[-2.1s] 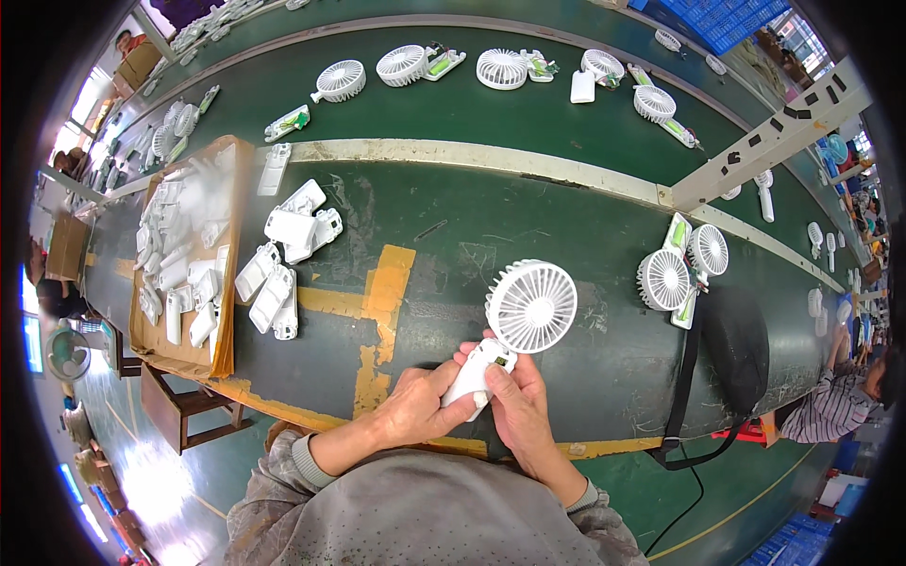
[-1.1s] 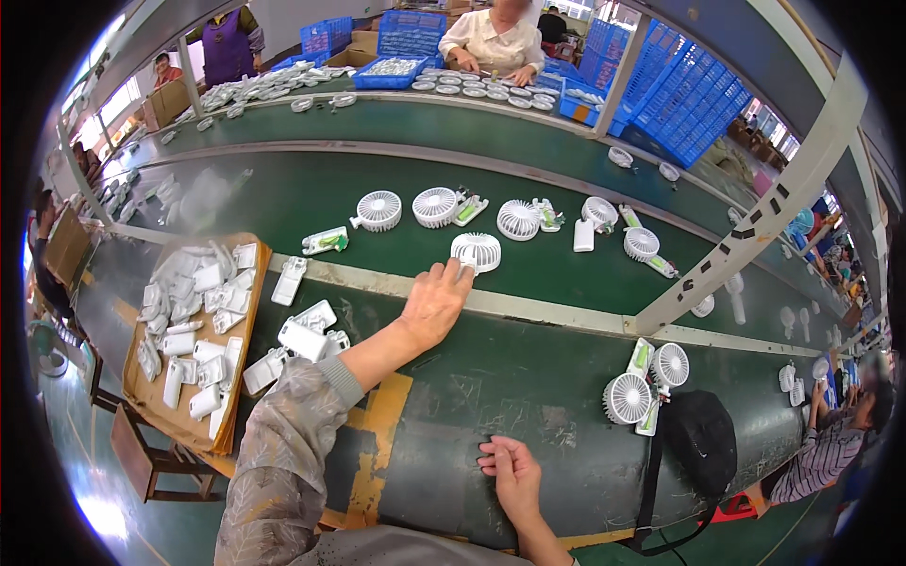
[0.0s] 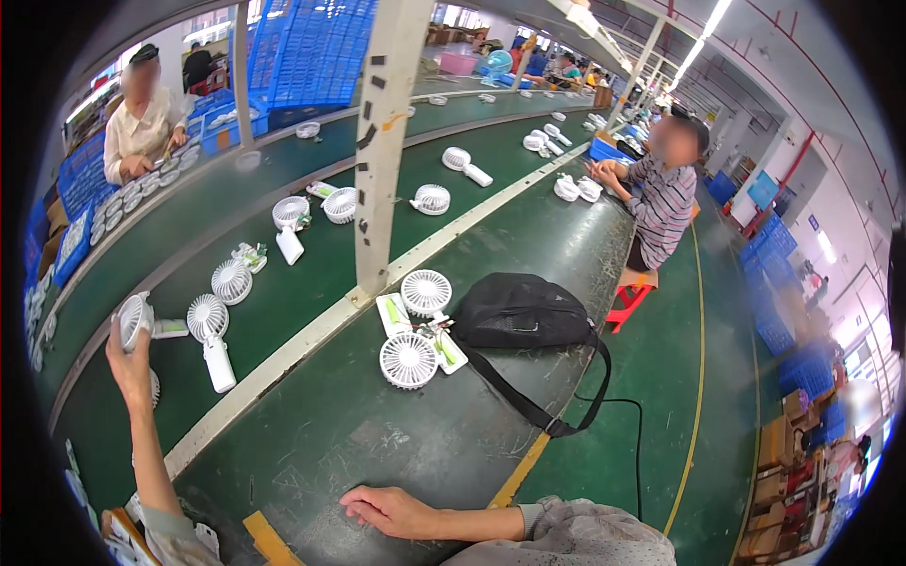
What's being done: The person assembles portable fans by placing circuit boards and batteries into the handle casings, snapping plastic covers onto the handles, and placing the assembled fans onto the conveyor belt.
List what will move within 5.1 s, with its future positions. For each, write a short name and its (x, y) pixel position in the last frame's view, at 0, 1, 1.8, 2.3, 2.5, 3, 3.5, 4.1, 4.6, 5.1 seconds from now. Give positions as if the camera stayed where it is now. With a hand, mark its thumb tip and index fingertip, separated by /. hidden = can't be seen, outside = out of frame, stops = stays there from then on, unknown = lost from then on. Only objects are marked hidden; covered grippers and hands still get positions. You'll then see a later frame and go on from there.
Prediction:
white handheld fan with green battery: (143, 324) outside (314, 563) (353, 560) (330, 551) (317, 542) (327, 534) (346, 545) (349, 543) (337, 540)
left hand: (140, 332)/(118, 318) outside/(277, 529) (273, 550)/(236, 520) (323, 551)/(278, 499) (305, 533)/(269, 489) (321, 503)/(289, 464) (305, 516)/(271, 478) (321, 531)/(292, 493) (328, 526)/(296, 487) (322, 532)/(293, 510)
right hand: (355, 507)/(345, 500) (362, 513)/(350, 488) (370, 526)/(372, 527) (364, 549)/(360, 544) (359, 550)/(356, 545) (368, 532)/(365, 528) (359, 520)/(354, 514) (367, 533)/(361, 523) (362, 544)/(367, 545) (350, 543)/(354, 546)

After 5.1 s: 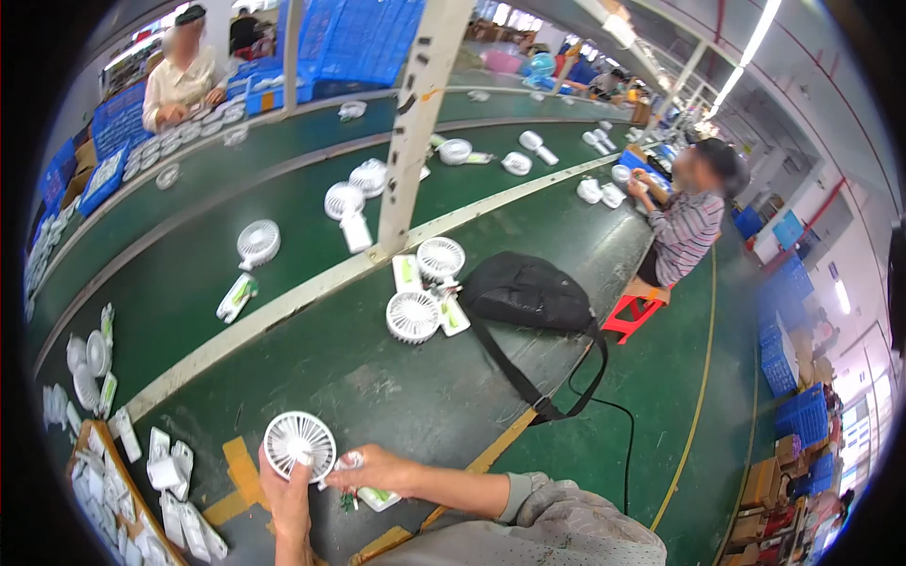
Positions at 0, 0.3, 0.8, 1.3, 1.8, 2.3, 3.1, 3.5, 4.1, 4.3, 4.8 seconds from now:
white handheld fan with green battery: (317, 457) (325, 435) stops
left hand: (304, 458)/(282, 434) (307, 435)/(287, 413) (312, 428)/(299, 411) (315, 438)/(302, 421) (318, 441)/(305, 421) (333, 479)/(323, 459) (326, 478)/(325, 476) (329, 474)/(330, 475) (332, 475)/(331, 471) (333, 475)/(330, 471) (335, 479)/(331, 464)
right hand: (328, 477)/(332, 482) (364, 457)/(350, 457) (352, 461)/(344, 463) (352, 475)/(344, 471) (356, 465)/(344, 466) (339, 456)/(334, 468) (348, 444)/(333, 459) (348, 447)/(335, 457) (354, 447)/(342, 458) stops

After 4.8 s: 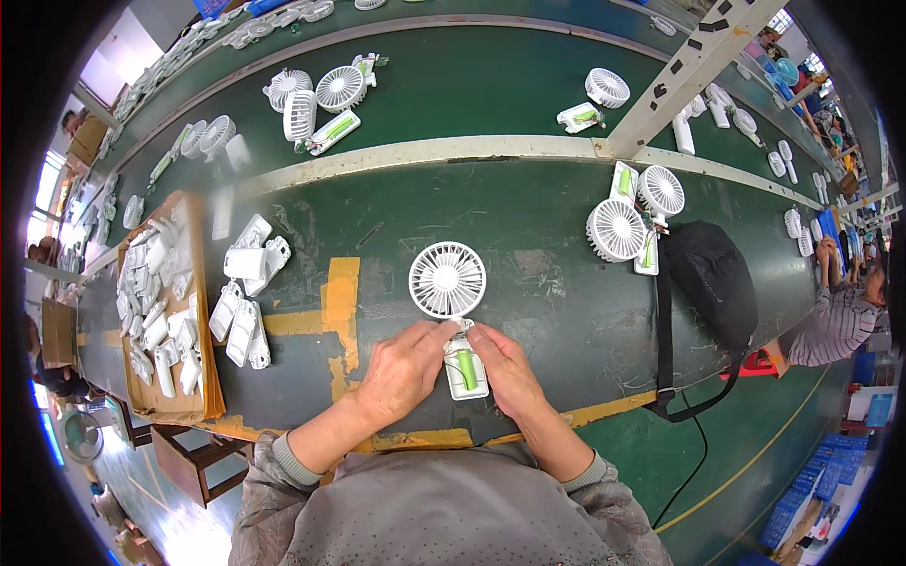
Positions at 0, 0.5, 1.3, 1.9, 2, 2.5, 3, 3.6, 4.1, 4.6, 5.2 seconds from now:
white handheld fan with green battery: (453, 306) (454, 304) (438, 306) (445, 305) (445, 306) (444, 300) (443, 298) (441, 297) (441, 298) (435, 297) (450, 301)
white plastic handle cover: (245, 263) (245, 263) (245, 263) (245, 263) (245, 263) (245, 263) (245, 263) (261, 238) (256, 229) (243, 236) (379, 290)
left hand: (438, 349)/(446, 332) (442, 374)/(459, 340) (436, 355)/(453, 335) (417, 356)/(435, 345) (420, 359)/(433, 352) (426, 362)/(430, 358) (361, 330)/(339, 284) (260, 264)/(250, 229) (255, 245)/(256, 211) (248, 247)/(241, 218) (342, 285)/(354, 297)
right hand: (476, 330)/(453, 329) (463, 350)/(452, 327) (461, 340)/(452, 328) (452, 328)/(437, 334) (452, 329)/(437, 333) (446, 327)/(433, 326) (445, 320)/(429, 327) (442, 320)/(427, 326) (441, 320)/(427, 326) (437, 320)/(422, 326) (458, 329)/(442, 327)

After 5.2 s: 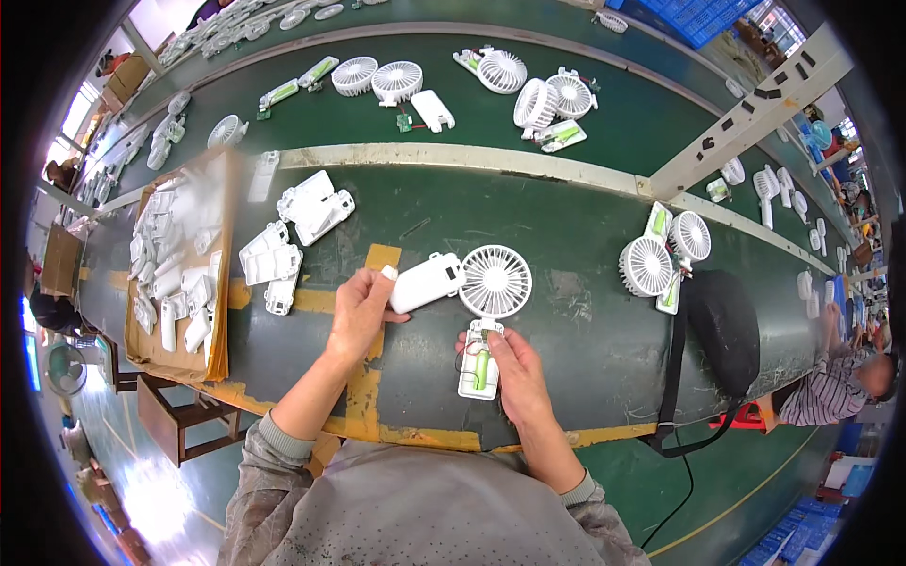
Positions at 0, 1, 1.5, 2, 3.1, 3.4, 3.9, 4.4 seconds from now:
white plastic handle cover: (426, 283) (421, 309) (421, 309) (419, 301) (462, 354) (463, 356) (470, 357) (473, 357)
left hand: (390, 270)/(398, 285) (474, 372)/(480, 358) (475, 371)/(486, 355) (405, 321)/(392, 275) (462, 384)/(444, 330) (464, 391)/(445, 338) (466, 395)/(452, 341) (474, 377)/(464, 364)
right hand: (493, 335)/(477, 330) (497, 335)/(482, 330) (495, 334)/(482, 329) (491, 331)/(475, 325) (478, 363)/(469, 322) (475, 369)/(470, 321) (472, 351)/(472, 323) (487, 345)/(477, 320)

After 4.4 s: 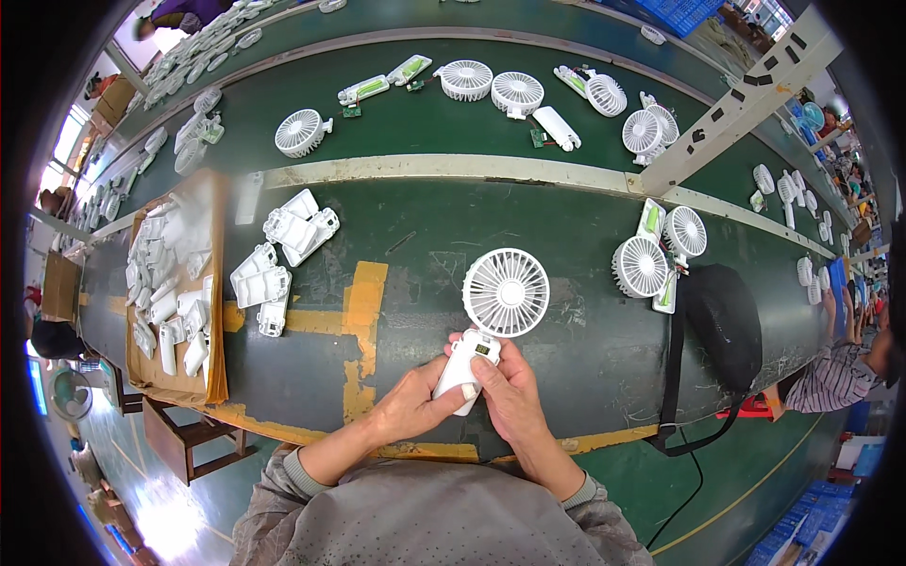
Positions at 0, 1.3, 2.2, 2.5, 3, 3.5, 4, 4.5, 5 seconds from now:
white handheld fan with green battery: (494, 318) (296, 94) (309, 91) stops
white plastic handle cover: (466, 371) (291, 114) (307, 118) stops
white handheld fan with green battery: (303, 132) (303, 132) (394, 210) (446, 282) (416, 285) (455, 356) (458, 332) (479, 316) (479, 317)
left hand: (468, 391)/(458, 377) (300, 126)/(282, 113) (378, 191)/(376, 150) (436, 265)/(439, 232) (386, 264)/(399, 243) (441, 353)/(447, 306) (451, 312)/(445, 287) (484, 375)/(483, 343) (465, 360)/(469, 343)
right hand: (479, 358)/(469, 332) (473, 333)/(459, 323) (485, 337)/(513, 284) (446, 379)/(442, 335) (484, 355)/(463, 353) (474, 357)/(464, 355) (463, 376)/(455, 372) (484, 352)/(471, 345) (487, 343)/(470, 342)

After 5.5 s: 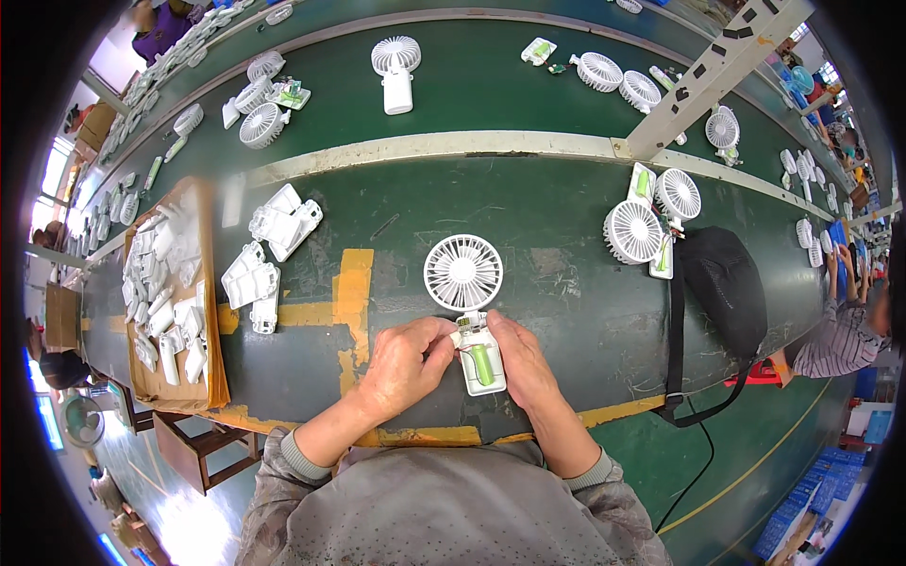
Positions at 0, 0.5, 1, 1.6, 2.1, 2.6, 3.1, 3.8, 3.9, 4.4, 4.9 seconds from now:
white plastic handle cover: (280, 221) (280, 221) (280, 221) (280, 221) (280, 221) (280, 221) (280, 221) (260, 228) (329, 255) (411, 324) (433, 345)
left hand: (447, 342)/(449, 333) (451, 339)/(450, 334) (452, 345)/(465, 324) (453, 359)/(472, 334) (439, 346)/(456, 322) (457, 359)/(460, 347) (394, 302)/(394, 288) (274, 233)/(266, 197) (315, 259)/(307, 222) (403, 348)/(391, 318) (435, 379)/(411, 330)
right hand: (494, 314)/(467, 322) (490, 319)/(469, 320) (487, 324)/(468, 319) (471, 347)/(465, 317) (483, 324)/(465, 322) (480, 327)/(463, 323) (488, 319)/(471, 318) (489, 313)/(471, 313) (489, 311)/(471, 312) (489, 320)/(471, 315) (476, 324)/(460, 317)

